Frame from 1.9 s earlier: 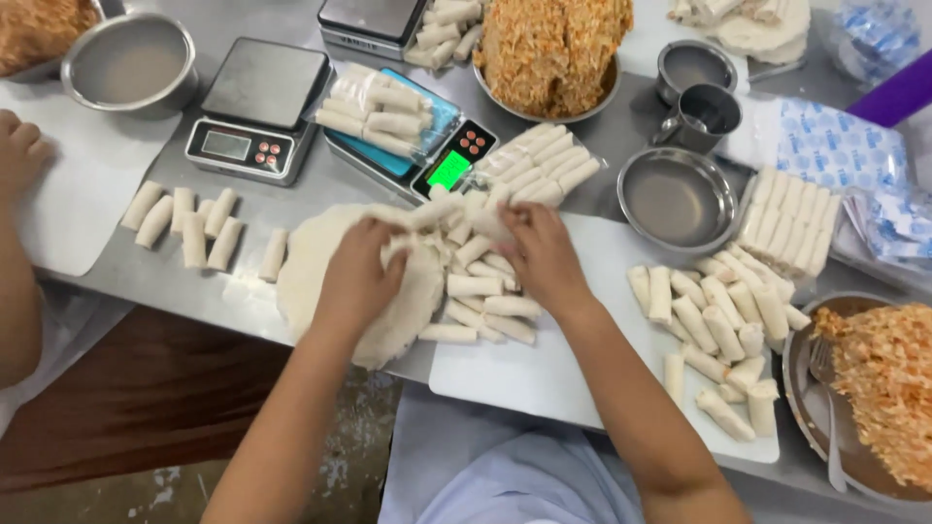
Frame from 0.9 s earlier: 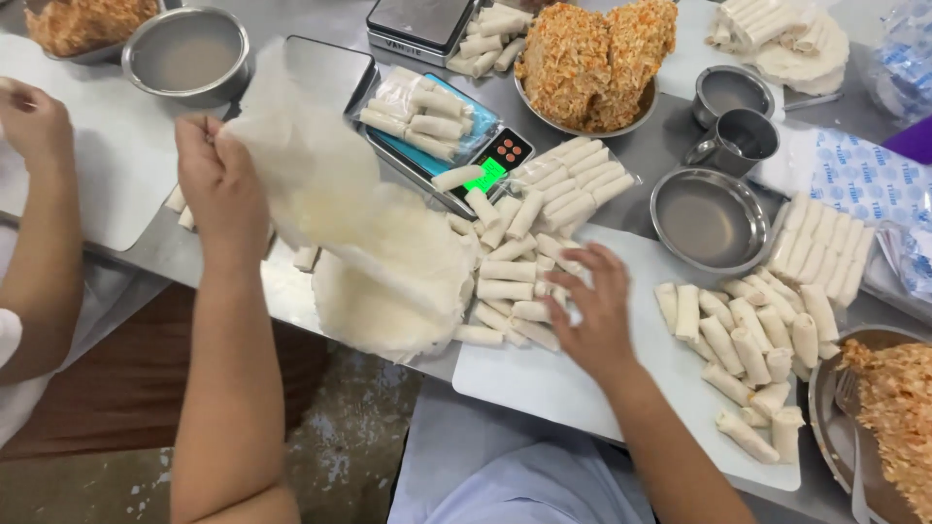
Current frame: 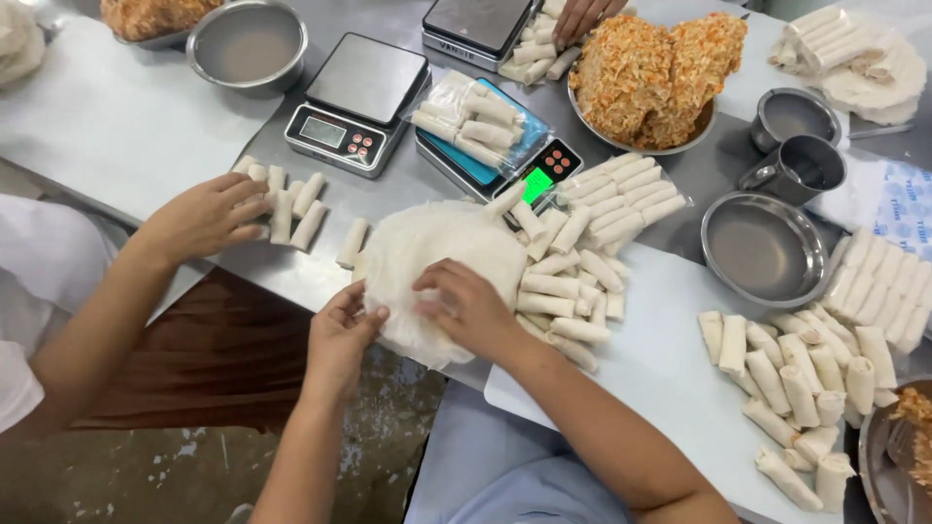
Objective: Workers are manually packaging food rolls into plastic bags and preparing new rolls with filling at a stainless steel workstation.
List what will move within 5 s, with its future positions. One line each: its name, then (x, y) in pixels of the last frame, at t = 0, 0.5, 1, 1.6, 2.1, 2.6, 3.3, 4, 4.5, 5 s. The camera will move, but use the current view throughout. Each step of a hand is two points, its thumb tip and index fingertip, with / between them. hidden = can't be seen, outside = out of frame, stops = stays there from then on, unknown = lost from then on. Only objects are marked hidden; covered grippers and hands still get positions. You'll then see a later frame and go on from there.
thin round wrapper, made into a roll: (434, 277) (441, 276) (444, 282) (428, 298) (426, 302) (656, 340) (679, 437) (654, 394) stops
metal fork: (906, 473) (906, 473) (906, 473) (906, 473) (906, 473) (906, 473) (906, 473) (896, 488) outside (926, 500)
small portion of orange filling: hidden hidden hidden hidden hidden hidden hidden hidden (927, 411) (887, 447)
left hand: (388, 312)/(370, 281) (412, 307)/(403, 297) (417, 316)/(409, 302) (337, 315)/(385, 291) (382, 325)/(376, 309) (609, 351)/(576, 236) (597, 404)/(633, 407) (623, 462)/(667, 458) (629, 464)/(665, 458) (629, 466)/(667, 461)
right hand: (414, 306)/(414, 291) (410, 318)/(424, 281) (423, 300)/(424, 300) (453, 267)/(463, 243) (459, 277)/(461, 279) (718, 301)/(669, 271) (712, 503)/(698, 490) outside outside/(922, 486) outside/(910, 513)

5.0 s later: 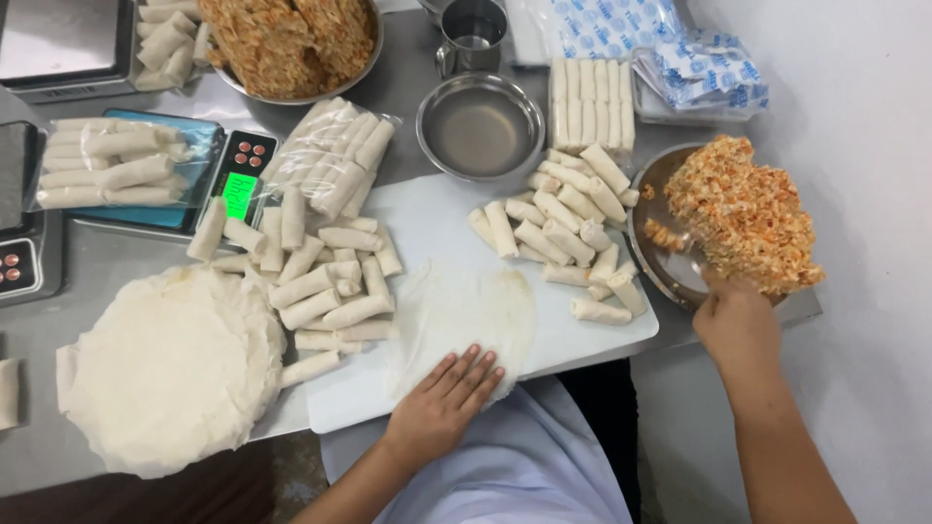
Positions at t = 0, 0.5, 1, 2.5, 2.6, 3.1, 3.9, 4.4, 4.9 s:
thin round wrapper, made into a roll: (463, 323) (465, 326) (458, 327) (468, 317) (468, 315) (437, 317) (450, 313) (446, 312) (447, 299)
metal fork: (696, 262) (495, 350) (511, 349) (709, 264) stops
small portion of orange filling: (664, 234) (466, 357) (465, 355) hidden hidden hidden hidden hidden hidden
left hand: (472, 399)/(500, 371) (470, 397)/(475, 389) (471, 401)/(471, 395) (460, 363)/(479, 350) (462, 369)/(478, 349) (419, 367)/(432, 340) (479, 375)/(459, 325) (469, 379)/(457, 333) (436, 333)/(444, 310)
right hand: (720, 303)/(701, 274) (559, 356)/(520, 344) (562, 356)/(546, 354) (553, 298)/(558, 311) (498, 356)/(500, 354) (458, 349)/(462, 343) (456, 216)/(455, 183) (465, 342)/(449, 270) (460, 324)/(453, 308)

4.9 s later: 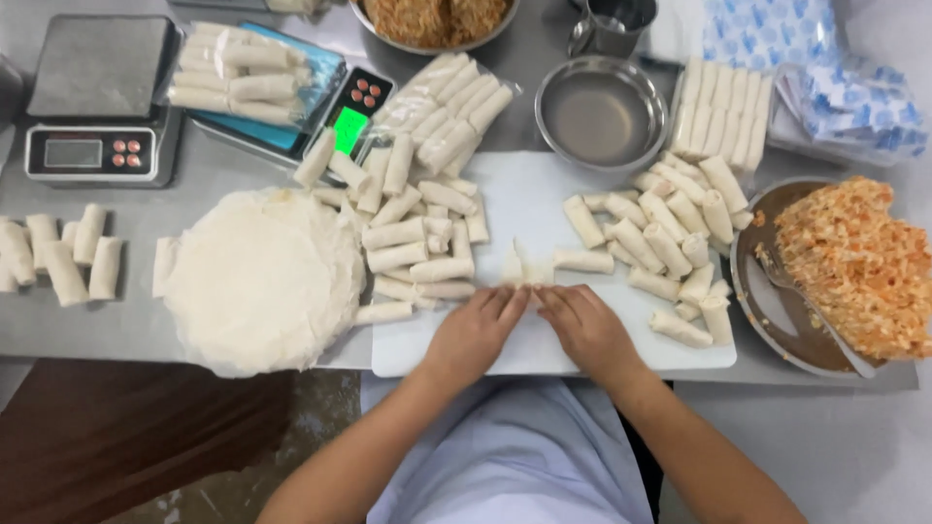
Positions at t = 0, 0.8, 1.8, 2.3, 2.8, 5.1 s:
thin round wrapper, made into a roll: (529, 279) (530, 323) (458, 266) (236, 63) (247, 54) outside
clear plastic bag of rolls: (237, 74) (237, 74) (237, 74) (237, 74) (237, 74) (143, 31)
left hand: (509, 310)/(522, 290) (510, 328)/(520, 318) (473, 267)/(476, 262) (216, 70)/(227, 54) (260, 97)/(269, 73) outside/(38, 242)
right hand: (535, 307)/(533, 290) (543, 329)/(548, 322) (551, 332)/(562, 291) (558, 321)/(561, 298) (560, 316)/(561, 298) (217, 24)/(260, 44)

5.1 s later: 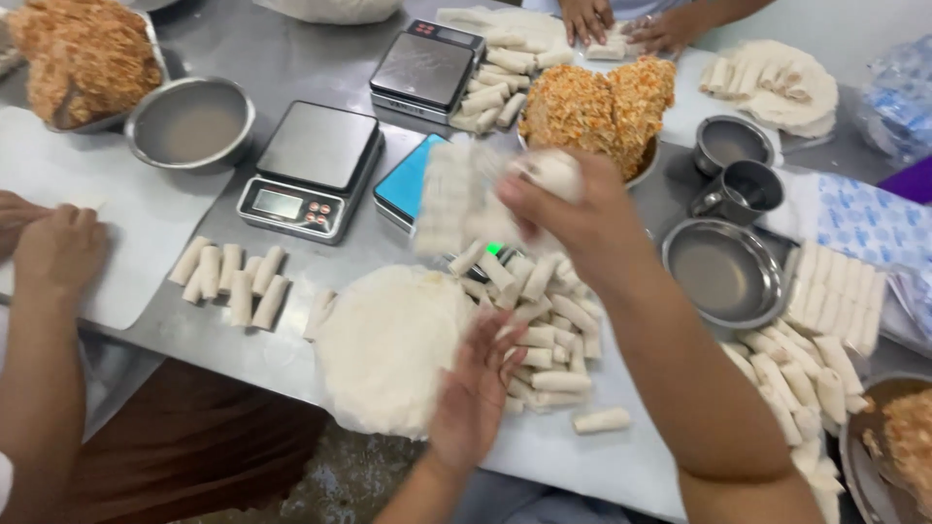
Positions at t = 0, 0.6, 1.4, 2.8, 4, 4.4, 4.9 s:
thin round wrapper, made into a roll: (553, 172) outside outside (720, 498) (685, 476) stops
clear plastic bag of rolls: (469, 201) (594, 472) (615, 516) (589, 485) outside outside outside
left hand: (199, 323)/(274, 296) (495, 420)/(598, 402) (540, 467)/(648, 468) (540, 431)/(637, 448) (550, 447)/(648, 477) (553, 453)/(651, 486) (560, 454)/(657, 500)
right hand: (498, 192)/(518, 208) (702, 519)/(685, 510) outside (690, 503)/(713, 449) outside/(713, 520) outside/(708, 515) outside

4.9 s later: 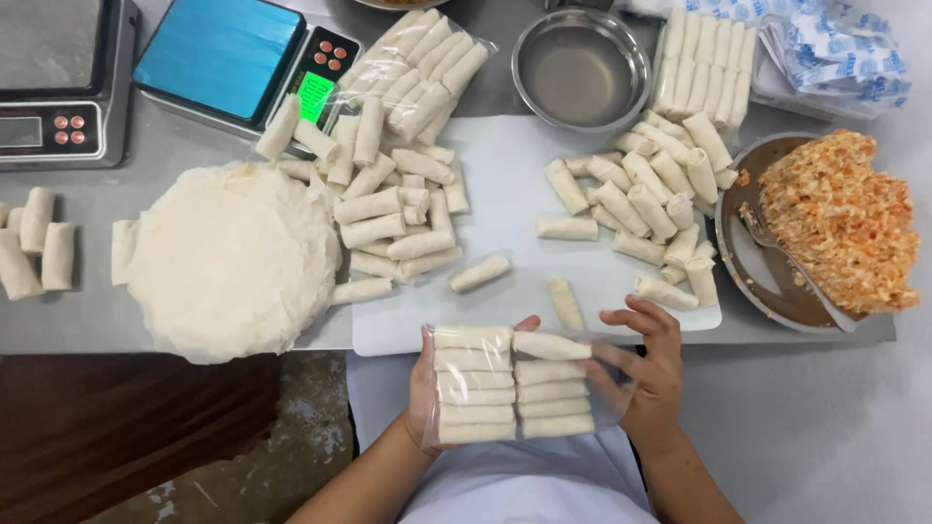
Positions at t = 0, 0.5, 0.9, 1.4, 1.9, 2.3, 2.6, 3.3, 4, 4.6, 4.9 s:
thin round wrapper, made into a roll: (565, 304) (565, 304) (562, 339) (588, 388) (581, 384) (540, 404) hidden hidden hidden hidden hidden
clear plastic bag of rolls: (513, 384) (483, 391) (475, 375) (513, 416) (522, 419) (514, 429) (540, 404) (547, 331) (519, 360) (504, 370) (512, 372)
left hand: (430, 324)/(545, 336) (419, 328)/(530, 339) (407, 326)/(519, 332) (439, 345)/(548, 357) (459, 348)/(558, 355) (460, 355)/(555, 366) (462, 336)/(555, 358) (437, 287)/(547, 278) (440, 315)/(530, 290) (426, 314)/(536, 296) (427, 311)/(536, 297)
right hand: (584, 359)/(593, 352) (591, 321)/(592, 308) (573, 358)/(574, 326) (603, 396)/(595, 385) (603, 391)/(595, 372) (641, 411)/(618, 399) (641, 373)/(611, 366) (687, 406)/(665, 386) (691, 427)/(652, 328) (654, 389)/(658, 354) (642, 345)/(669, 352)

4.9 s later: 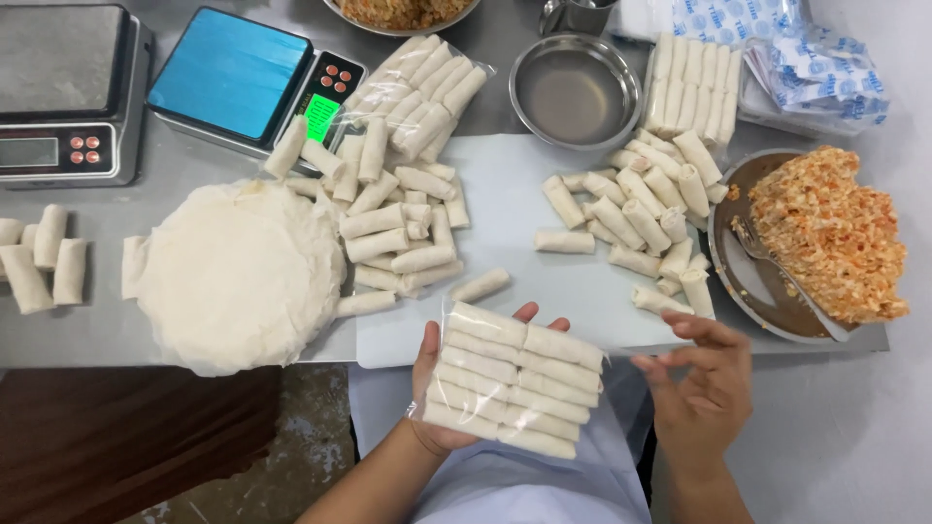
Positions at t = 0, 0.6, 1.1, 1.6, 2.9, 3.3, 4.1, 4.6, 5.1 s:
clear plastic bag of rolls: (513, 381) (492, 353) (502, 367) (484, 360) (714, 93) stops
clear plastic bag of rolls: (418, 95) (418, 95) (418, 95) (418, 95) (435, 108) (444, 117) (496, 255) (536, 302) (531, 302)
left hand: (430, 321)/(536, 307) (414, 310)/(507, 275) (422, 323)/(519, 292) (420, 311)/(521, 293) (416, 107)/(382, 94) (445, 100)/(435, 84) (398, 249)/(460, 217) (426, 272)/(540, 262) (417, 283)/(527, 267)
right hand: (640, 354)/(666, 360) (628, 406)/(622, 383) (623, 407)/(577, 332) (626, 425)/(594, 394) (741, 138)/(728, 171) (575, 182)/(577, 186) (651, 199)/(623, 197) (644, 362)/(644, 357) (642, 317)/(626, 303)

